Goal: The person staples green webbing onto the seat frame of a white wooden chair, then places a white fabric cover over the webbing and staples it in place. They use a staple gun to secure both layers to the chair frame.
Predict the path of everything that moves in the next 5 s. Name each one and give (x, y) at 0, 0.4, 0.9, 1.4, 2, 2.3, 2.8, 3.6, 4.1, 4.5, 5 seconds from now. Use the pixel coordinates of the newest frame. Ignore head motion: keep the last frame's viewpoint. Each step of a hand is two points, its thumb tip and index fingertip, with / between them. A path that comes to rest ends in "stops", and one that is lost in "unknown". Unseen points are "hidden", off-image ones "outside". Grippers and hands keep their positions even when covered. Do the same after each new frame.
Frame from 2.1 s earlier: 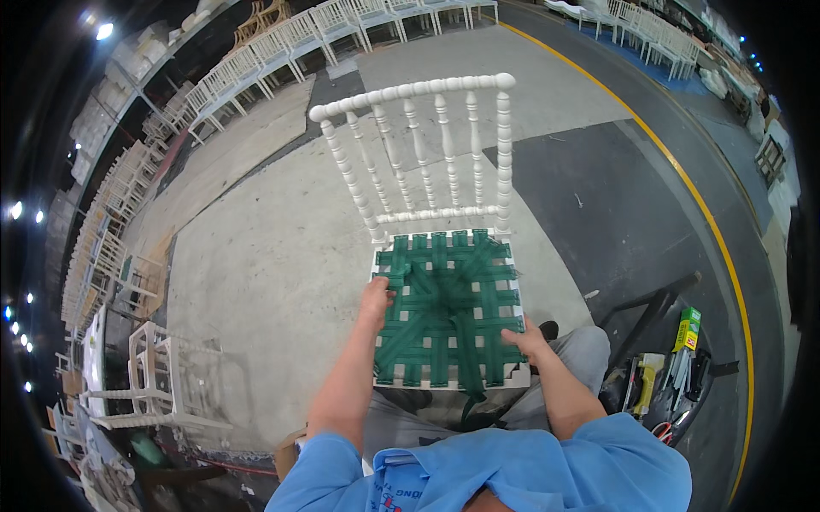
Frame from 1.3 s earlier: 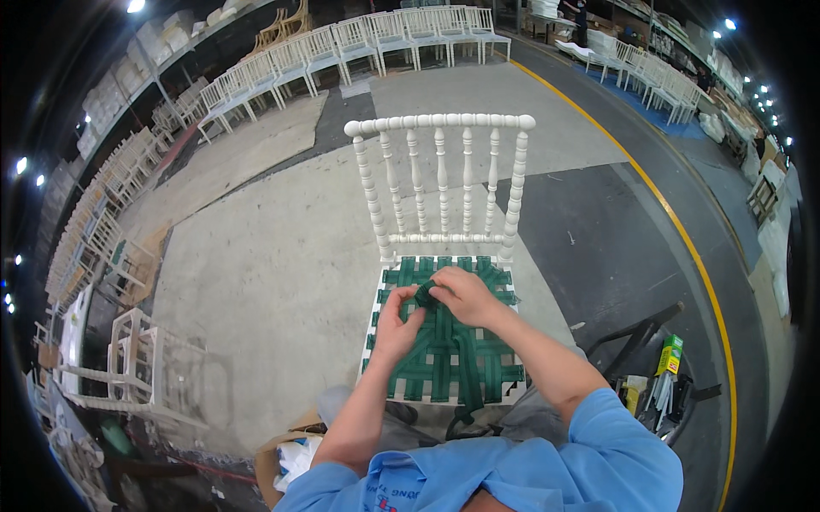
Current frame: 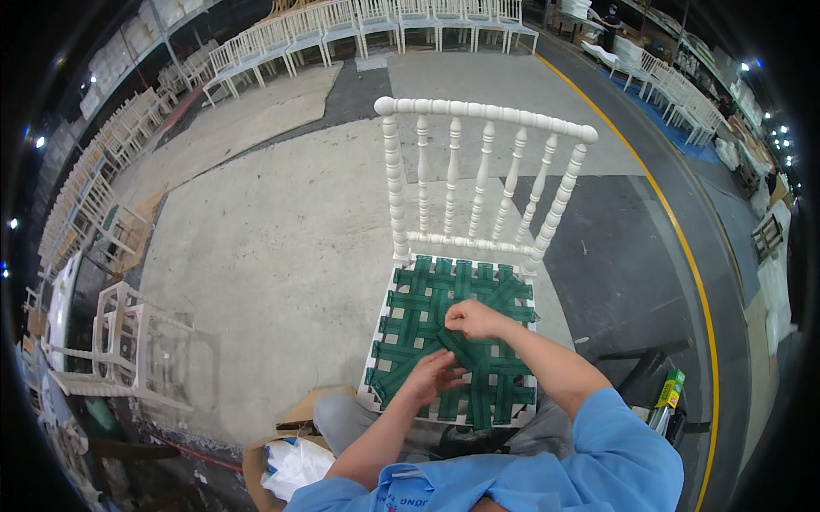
green webbing strap: (454, 343) (417, 297) (426, 302) (429, 317) (439, 318) (438, 308) (439, 305) (441, 312) (444, 317) (443, 312) (442, 307)
yellow pneumatic staple gun: (631, 417) (631, 417) (631, 417) (631, 417) (629, 424) (638, 382) (446, 267) (430, 263) (422, 265) (423, 266) (429, 262)
left hand: (450, 350)/(459, 352) (397, 288)/(389, 272) (413, 292)/(405, 273) (410, 290)/(403, 274) (414, 284)/(408, 264) (417, 289)/(407, 271) (420, 287)/(410, 269) (422, 289)/(411, 270) (418, 289)/(415, 281) unknown
right hand: (445, 326)/(447, 326) (407, 270)/(408, 271) (406, 264)/(406, 264) (519, 306)/(517, 304) (620, 427)/(632, 424) (628, 393)/(642, 368) (423, 264)/(431, 262) (409, 261)/(418, 263) (403, 263)/(413, 268) (404, 267)/(415, 271) (410, 261)/(421, 265)

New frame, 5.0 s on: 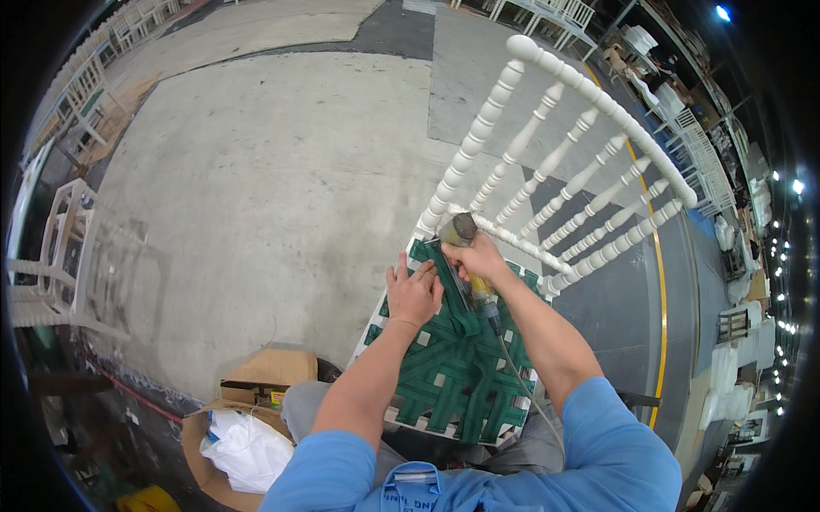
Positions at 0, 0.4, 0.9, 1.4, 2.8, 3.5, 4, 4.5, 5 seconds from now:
white wooden chair with green webbed seat: (506, 262) (506, 262) (506, 262) (493, 251) (483, 228) (481, 228) (478, 224) (482, 218) (482, 218)
green webbing strap: (457, 307) (455, 309) (455, 309) (449, 382) (446, 336) (465, 389) (454, 384) (440, 367) (436, 378)
yellow pneumatic staple gun: (466, 256) (607, 356) (626, 481) (594, 450) (589, 463) stops
left hand: (437, 279)/(435, 269) (425, 265)/(423, 255) (448, 412)/(442, 426) (437, 386)/(448, 394) (417, 372)/(404, 371) (412, 333)/(408, 344) (410, 334)/(402, 344) (450, 403)/(434, 395) (456, 391)/(427, 394)
right hand: (443, 246)/(451, 255) (597, 343)/(593, 339) (630, 467)/(622, 468) (603, 444)/(604, 447) (452, 343)/(447, 357) (468, 429)/(462, 445) (458, 420)/(452, 433) (437, 396)/(434, 396) (451, 406)/(448, 398)

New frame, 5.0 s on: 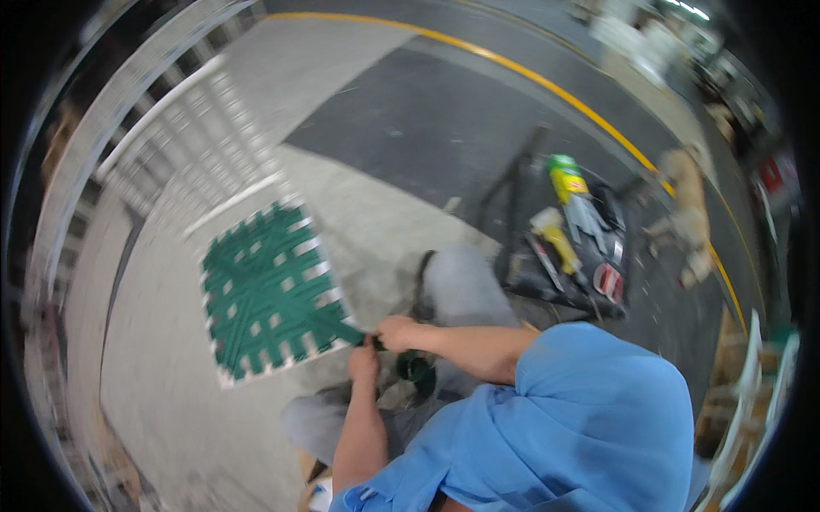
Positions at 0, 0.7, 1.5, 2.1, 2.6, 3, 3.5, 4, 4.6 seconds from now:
green webbing strap: (355, 335) (350, 328) (361, 317) (361, 320) (356, 329) (331, 339) (335, 339) (330, 342) (329, 356)
yellow pneumatic staple gun: (553, 238) (547, 238) (350, 322) (346, 331) (370, 303) (345, 319) (334, 327) (337, 330) (546, 251)
left hand: (369, 329)/(367, 350) (367, 332)/(366, 351) (378, 327)/(380, 339) (378, 327)/(379, 338) (361, 324)/(375, 327) (305, 308)/(318, 303) (307, 304)/(320, 300) (303, 306)/(316, 302) (320, 331)/(324, 324)
right hand: (383, 340)/(378, 337) (544, 246)/(544, 227) (336, 326)/(344, 320) (336, 337)/(344, 327) (362, 299)/(373, 295) (338, 322)/(349, 313) (336, 330)/(349, 322) (344, 322)/(353, 317) (535, 233)/(538, 240)

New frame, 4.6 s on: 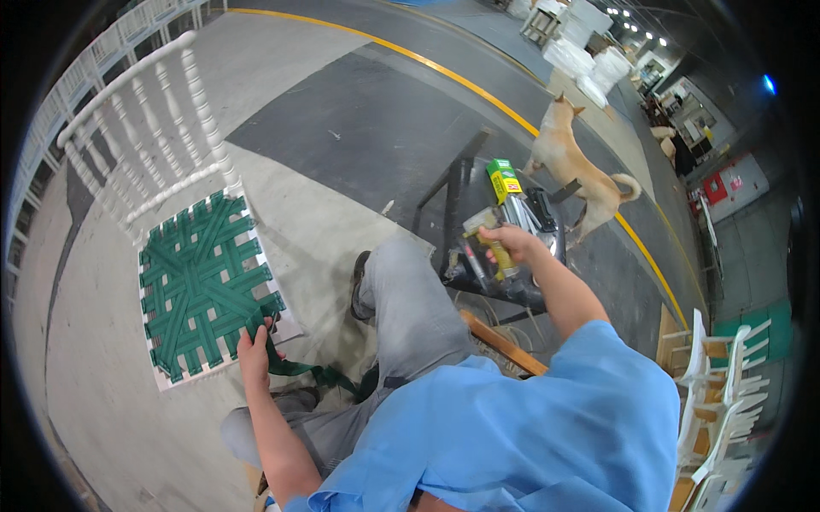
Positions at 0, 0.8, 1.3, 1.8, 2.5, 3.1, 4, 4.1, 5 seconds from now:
white wooden chair with green webbed seat: (190, 220) (190, 220) (190, 220) (190, 220) (190, 220) (189, 227) (218, 235) stops
green webbing strap: (272, 352) (280, 350) (275, 339) (279, 343) (324, 366) stops
red-handled scissors: hidden (554, 272) (490, 216) (297, 293) (452, 189) (540, 255) hidden hidden hidden
white fabric cover sheet: outside outside outside outside outside outside outside outside (240, 498)
left hand: (261, 325)/(266, 318) (263, 328)/(272, 320) (244, 317)/(256, 310) (253, 318)/(264, 314) (266, 340)/(274, 346) (234, 342)/(244, 328) (290, 504)/(292, 507) (298, 507)/(300, 510) (343, 478)/(333, 488)
right hand: (477, 227)/(479, 234) (542, 275)/(553, 268) (485, 220)/(479, 193) (313, 299)/(292, 286) (442, 191)/(452, 171) (531, 260)/(542, 261) (465, 182)/(471, 158) (448, 179)/(452, 154) (291, 443)/(256, 450)

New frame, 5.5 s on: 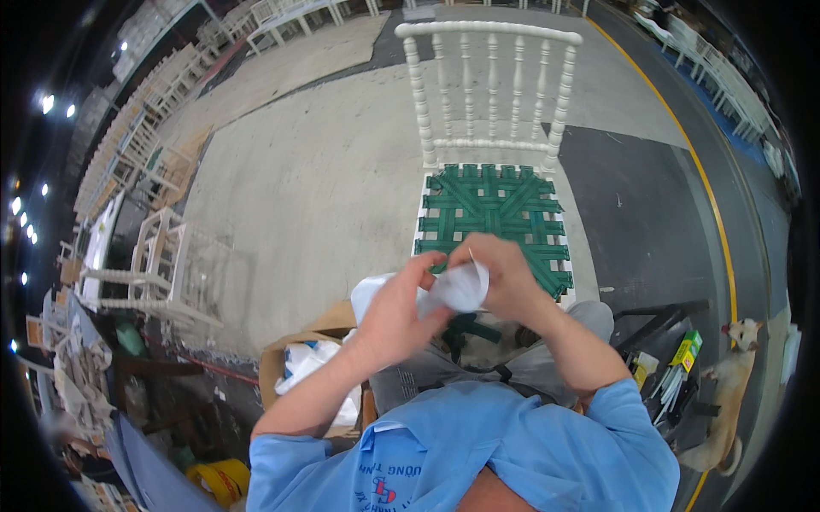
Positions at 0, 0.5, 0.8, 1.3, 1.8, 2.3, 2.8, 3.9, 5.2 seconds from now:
white fabric cover sheet: (442, 292) (490, 181) (494, 134) (499, 98) (421, 210) (489, 244) (495, 249) (502, 246) (497, 236)
left hand: (445, 309)/(434, 261) (393, 195)/(389, 186) (329, 113)/(325, 108) (338, 127)/(345, 90) (412, 315)/(420, 301) (528, 321)/(538, 298) (427, 242)/(409, 226) (432, 229)/(423, 232) (410, 183)/(407, 190)
right hand: (454, 283)/(458, 268) (521, 97)/(518, 81) (594, 55)/(589, 54) (602, 96)/(597, 85) (527, 177)/(526, 167) (552, 233)/(568, 229) (552, 255)/(573, 243) (576, 260)/(575, 257) (562, 251)/(566, 253)

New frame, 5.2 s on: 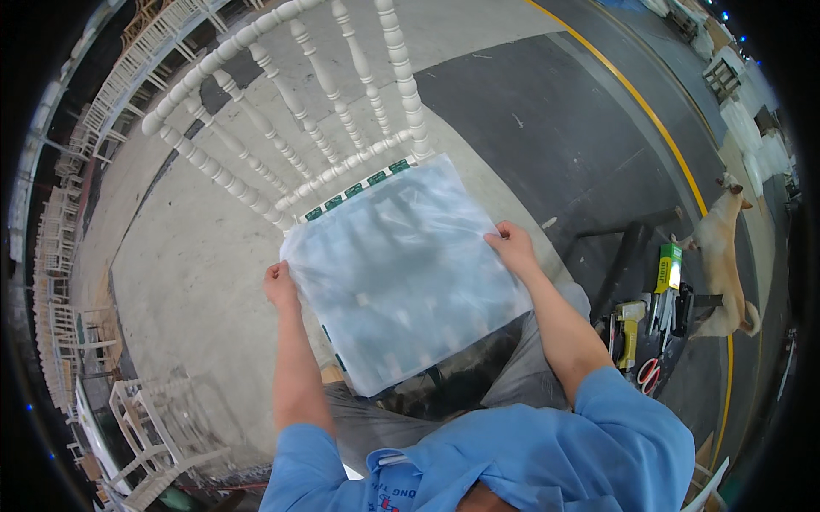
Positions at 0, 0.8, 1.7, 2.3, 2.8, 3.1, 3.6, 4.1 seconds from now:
yellow pneumatic staple gun: (628, 330) (628, 330) (628, 330) (628, 330) (628, 330) (628, 330) (626, 326) (587, 253)
white fabric cover sheet: (404, 273) (399, 275) (395, 269) (384, 276) (391, 276) (396, 272) (397, 272) (391, 275)
left hand: (285, 257)/(286, 265) (330, 331)/(338, 329) (345, 338)/(323, 334) (318, 344)/(309, 343) (486, 308)/(487, 281) (501, 312)/(503, 280) stops
right hand: (486, 237)/(491, 236) (499, 272)/(496, 265) (496, 258)/(489, 249) (487, 265)/(482, 256) (485, 268)/(481, 255) (525, 250)/(524, 237) (621, 336)/(631, 322) (573, 275)/(564, 229)

